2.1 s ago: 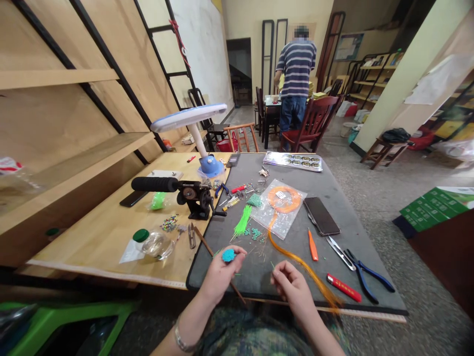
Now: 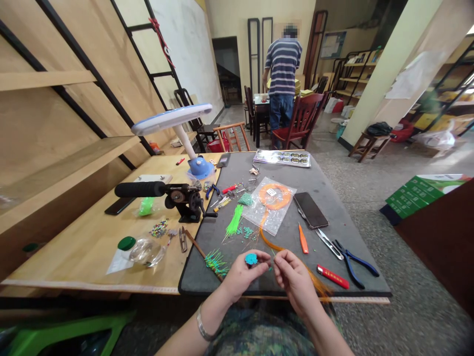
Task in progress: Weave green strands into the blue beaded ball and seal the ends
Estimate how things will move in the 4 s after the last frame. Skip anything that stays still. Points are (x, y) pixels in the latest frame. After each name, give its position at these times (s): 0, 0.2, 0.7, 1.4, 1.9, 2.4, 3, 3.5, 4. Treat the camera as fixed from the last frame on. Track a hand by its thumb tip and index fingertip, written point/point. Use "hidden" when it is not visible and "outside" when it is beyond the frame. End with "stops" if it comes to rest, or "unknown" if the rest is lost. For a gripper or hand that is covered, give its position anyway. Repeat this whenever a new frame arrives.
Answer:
blue beaded ball: (251, 259) (254, 263) (253, 263) (256, 267) (254, 263) (254, 264) (252, 254) (266, 273) (254, 258)
left hand: (269, 264)/(270, 259) (272, 267)/(271, 268) (269, 264)/(269, 266) (270, 269)/(273, 270) (271, 268)/(268, 268) (273, 268)/(269, 266) (266, 255)/(265, 257) (272, 272)/(277, 268) (276, 266)/(271, 262)
right hand: (277, 256)/(278, 264) (277, 255)/(279, 263) (274, 271)/(278, 278) (275, 275)/(277, 277) (271, 270)/(275, 277) (273, 267)/(274, 273) (276, 270)/(278, 276) (276, 262)/(281, 271) (275, 265)/(273, 266)

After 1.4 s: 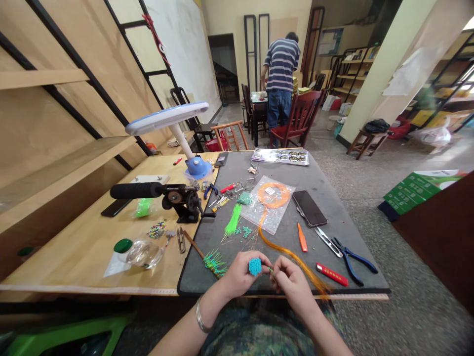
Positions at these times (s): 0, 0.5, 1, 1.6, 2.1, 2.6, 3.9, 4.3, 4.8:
blue beaded ball: (255, 267) (253, 263) (253, 264) (251, 254) (265, 272) (253, 258) (264, 277) (253, 260) (258, 262)
left hand: (270, 269)/(272, 270) (270, 268)/(267, 267) (272, 268)/(268, 266) (265, 254)/(264, 257) (272, 271)/(276, 267) (275, 266)/(270, 261) (273, 272)/(278, 273) (270, 262)/(270, 266) (270, 267)/(271, 270)
right hand: (274, 274)/(277, 277) (270, 269)/(275, 277) (272, 266)/(273, 273) (275, 270)/(278, 275) (275, 262)/(280, 270) (274, 265)/(273, 266) (275, 263)/(277, 277) (279, 260)/(276, 269) (275, 264)/(279, 273)

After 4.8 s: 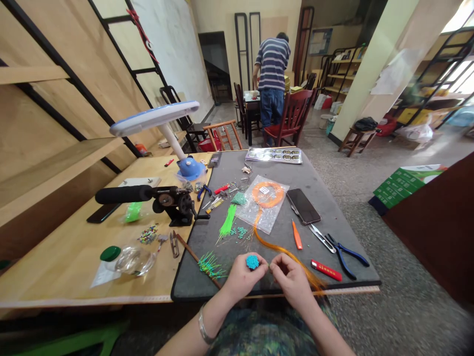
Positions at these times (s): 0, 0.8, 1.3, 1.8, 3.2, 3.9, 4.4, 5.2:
blue beaded ball: (253, 262) (243, 254) (244, 254) (248, 255) (254, 259) (252, 257) (266, 269) (254, 258)
thin green strand: (269, 267) (264, 258) (264, 257) (266, 262) (267, 265) (266, 267) (267, 265) (269, 263)
orange-handled needle tool: (297, 235) (295, 225) (272, 268) (273, 271) (277, 272) (275, 274) (275, 269) (279, 271)
left hand: (265, 266)/(266, 269) (260, 256)/(258, 262) (261, 254)/(259, 259) (264, 256)/(262, 262) (265, 261)/(265, 266) (266, 263)/(263, 271) (262, 266)/(267, 267) (269, 261)/(265, 265)
right hand: (270, 263)/(274, 272) (295, 229)/(297, 232) (272, 266)/(269, 271) (274, 272)/(268, 266) (276, 275)/(268, 269) (276, 276)/(266, 270) (278, 274)/(269, 268) (275, 270)/(272, 274)

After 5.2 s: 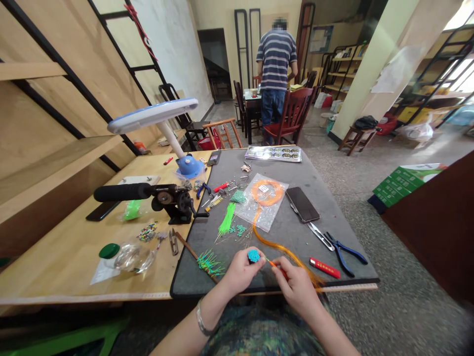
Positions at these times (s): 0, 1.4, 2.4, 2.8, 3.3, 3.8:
blue beaded ball: (253, 256) (267, 277) (251, 255) (252, 251) stops
thin green strand: (268, 261) (284, 283) hidden hidden hidden hidden
orange-handled needle tool: (278, 268) (300, 295) (291, 233) (293, 238) stops
blue-handled pliers: (341, 251) (341, 251) (341, 251) (344, 249) (295, 272) (289, 275)
left hand: (268, 258)/(264, 263) (283, 286)/(286, 284) (275, 264)/(270, 264) (275, 258)/(272, 256) stops
right hand: (274, 268)/(271, 272) (295, 292)/(295, 303) (301, 236)/(298, 227) (348, 255)/(349, 245) (293, 278)/(290, 267) (289, 279)/(285, 268)

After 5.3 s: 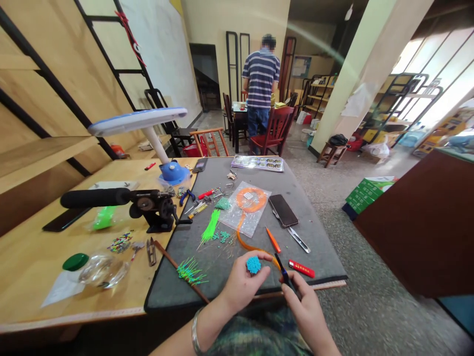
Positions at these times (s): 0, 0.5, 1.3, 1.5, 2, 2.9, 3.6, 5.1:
blue beaded ball: (253, 265) (249, 269) (238, 265) (240, 264) (243, 268) (244, 269) (244, 269) (252, 276)
thin green strand: hidden (269, 266) (260, 264) hidden hidden (264, 265) (265, 265) (269, 267)
blue-handled pliers: (286, 275) (321, 258) stops
silver thread snips: (298, 240) (298, 240) (297, 239) (289, 260) (263, 271) (295, 244) stops
red lighter: (301, 269) (301, 269) (301, 269) (301, 269) (301, 269) (301, 269) (299, 258) (276, 269)
left hand: (270, 269)/(272, 261) (270, 271)/(267, 277) (259, 264)/(255, 270) (260, 262)/(256, 268) (260, 267)/(258, 272) (260, 268)/(259, 274) (260, 266)/(259, 272) (261, 270)/(265, 273)
right hand: (281, 283)/(280, 281) (314, 262)/(316, 256) (301, 242)/(299, 243) (289, 261)/(286, 257) (263, 276)/(263, 283) (292, 244)/(295, 247) (297, 262)/(297, 261) (275, 259)/(269, 281)

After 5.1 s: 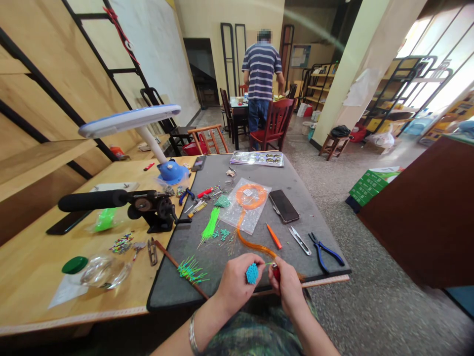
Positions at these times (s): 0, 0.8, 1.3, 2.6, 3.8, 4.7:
blue beaded ball: (252, 274) (246, 269) (238, 268) (240, 270) (236, 272) (200, 278)
thin green strand: (269, 264) (266, 263) (261, 262) (259, 267) (254, 273) hidden
red lighter: (275, 267) (287, 257) (297, 248) (303, 254) stops
left hand: (261, 267)/(265, 271) (260, 264)/(260, 269) (255, 263)/(254, 271) (254, 268)/(255, 268) (249, 273)/(249, 276) (218, 276)/(216, 277)
right hand: (276, 255)/(270, 278) (290, 249)/(286, 262) (298, 252)/(299, 245) (265, 270)/(260, 268) (258, 274)/(253, 274) (239, 285)/(236, 287)

